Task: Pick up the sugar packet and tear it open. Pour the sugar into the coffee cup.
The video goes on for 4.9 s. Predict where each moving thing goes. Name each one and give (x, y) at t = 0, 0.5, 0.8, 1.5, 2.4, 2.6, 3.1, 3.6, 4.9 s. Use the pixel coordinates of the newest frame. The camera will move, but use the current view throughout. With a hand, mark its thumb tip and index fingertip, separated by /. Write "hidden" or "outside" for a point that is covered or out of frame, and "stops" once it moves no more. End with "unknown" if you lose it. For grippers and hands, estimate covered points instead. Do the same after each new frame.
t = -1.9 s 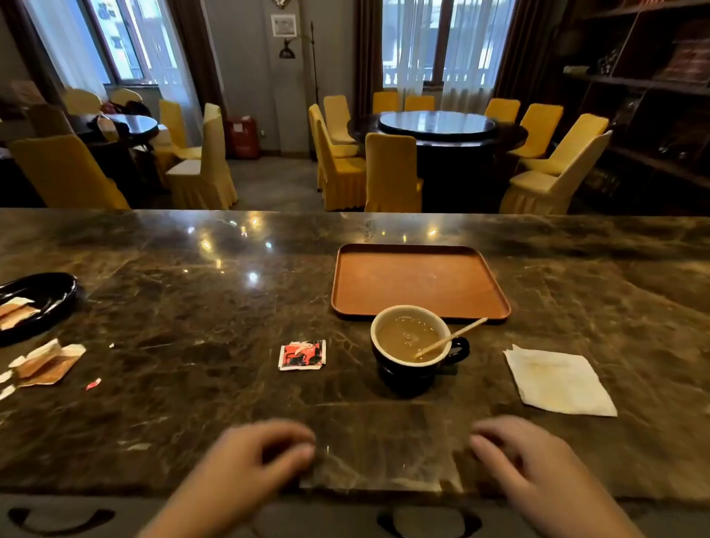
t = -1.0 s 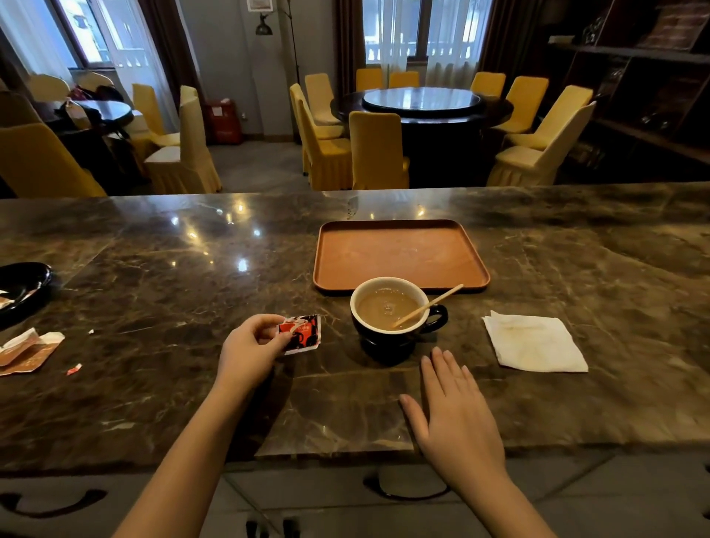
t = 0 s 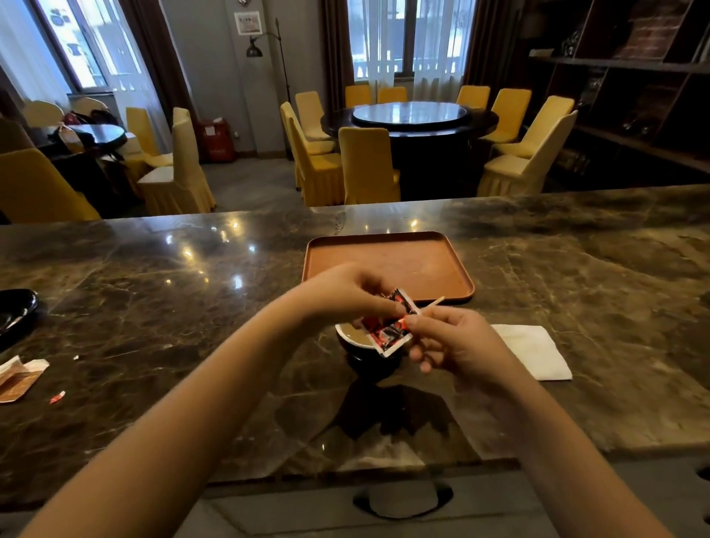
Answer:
red and black sugar packet: (388, 323) (386, 277) (372, 278) (364, 278) (364, 275) (364, 275) (365, 276) (365, 274) (370, 257)
left hand: (405, 308)/(402, 309) (386, 276)/(382, 275) (376, 289)/(375, 287) (372, 290)/(369, 287) (373, 285)/(367, 285) (374, 286)/(366, 285) (374, 286)/(366, 285) (377, 285)/(368, 283) (361, 250)/(362, 246)
right hand: (402, 321)/(398, 329) (387, 287)/(385, 295) (379, 284)/(383, 291) (375, 287)/(375, 290) (371, 281)/(375, 284) (371, 281)/(375, 284) (372, 281)/(376, 285) (377, 285)/(380, 291) (379, 245)/(377, 238)

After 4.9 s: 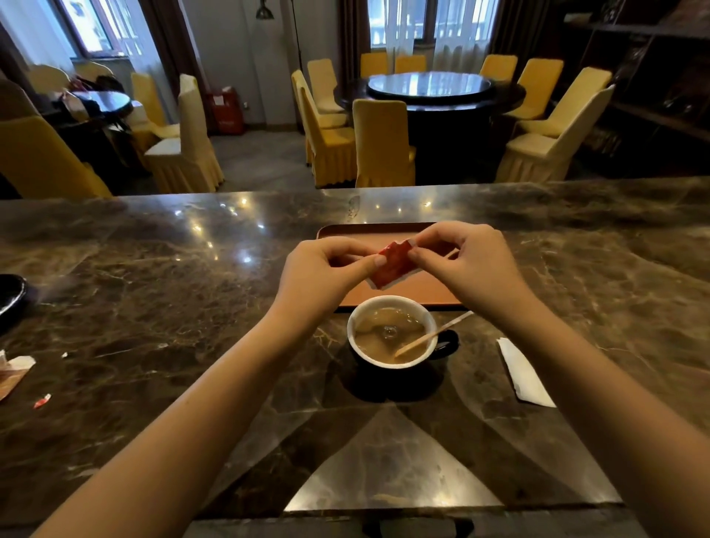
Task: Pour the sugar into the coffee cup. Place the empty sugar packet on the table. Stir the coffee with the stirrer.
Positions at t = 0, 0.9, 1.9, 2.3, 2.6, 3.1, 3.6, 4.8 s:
red and black sugar packet: (394, 264) (355, 288) (295, 354) (286, 340) (294, 340) (278, 344) stops
wooden stirrer: (434, 333) (434, 333) (431, 334) (429, 332) (443, 330) (439, 338) (413, 339) (431, 316)
left hand: (383, 254)/(384, 248) (352, 277)/(366, 267) (293, 335)/(297, 335) (282, 325)/(282, 325) (287, 331)/(287, 316) (344, 394)/(332, 343) stops
right hand: (405, 247)/(402, 239) (356, 291)/(343, 283) (463, 301)/(467, 295) (447, 304)/(430, 320) (455, 303)/(443, 315) (446, 303)/(436, 324) (421, 317)/(409, 335) (433, 272)/(433, 292)

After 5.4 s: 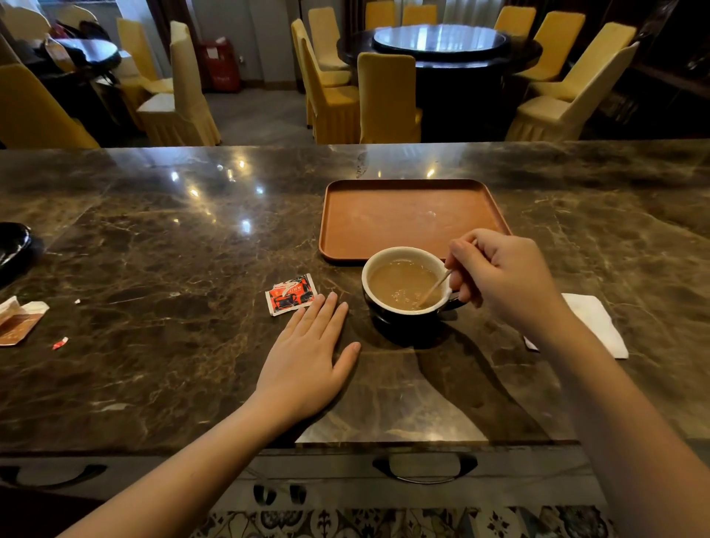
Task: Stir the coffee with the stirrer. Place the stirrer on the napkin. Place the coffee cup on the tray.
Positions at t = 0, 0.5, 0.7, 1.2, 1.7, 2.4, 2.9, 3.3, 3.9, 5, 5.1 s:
wooden stirrer: (445, 276) (471, 262) (477, 247) (473, 260) (500, 264) (595, 287) (637, 342) (609, 353) (601, 351) (591, 321) (591, 321)
left hand: (356, 339)/(345, 292) (357, 339)/(346, 291) (358, 339)/(346, 291) (358, 339)/(346, 292) (359, 339)/(345, 291) (357, 340)/(345, 292) (360, 341)/(342, 293) (360, 341)/(341, 293) (361, 341)/(345, 293) (378, 333)/(364, 285) (378, 333)/(364, 285)
right hand: (452, 240)/(442, 264) (489, 216)/(477, 243) (495, 212)/(481, 232) (483, 239)/(475, 254) (526, 240)/(503, 257) (648, 283)/(616, 282) (665, 357)/(651, 336) (619, 399)/(624, 369) (621, 404)/(613, 384) (450, 281)/(451, 297) (450, 280)/(452, 297)

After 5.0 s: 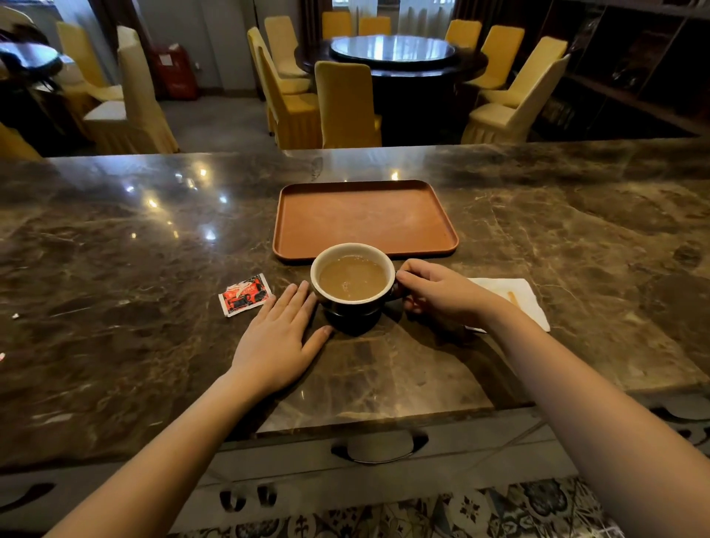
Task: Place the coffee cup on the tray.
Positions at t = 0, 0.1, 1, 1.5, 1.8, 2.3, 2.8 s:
black coffee cup with white rim: (353, 285) (352, 285) (361, 278) (369, 218) (365, 205) stops
right hand: (393, 273)/(395, 287) (393, 272)/(396, 287) (400, 267)/(405, 283) (406, 214)/(410, 230) (397, 203)/(401, 220) (392, 198)/(394, 216) (390, 195)/(383, 211)

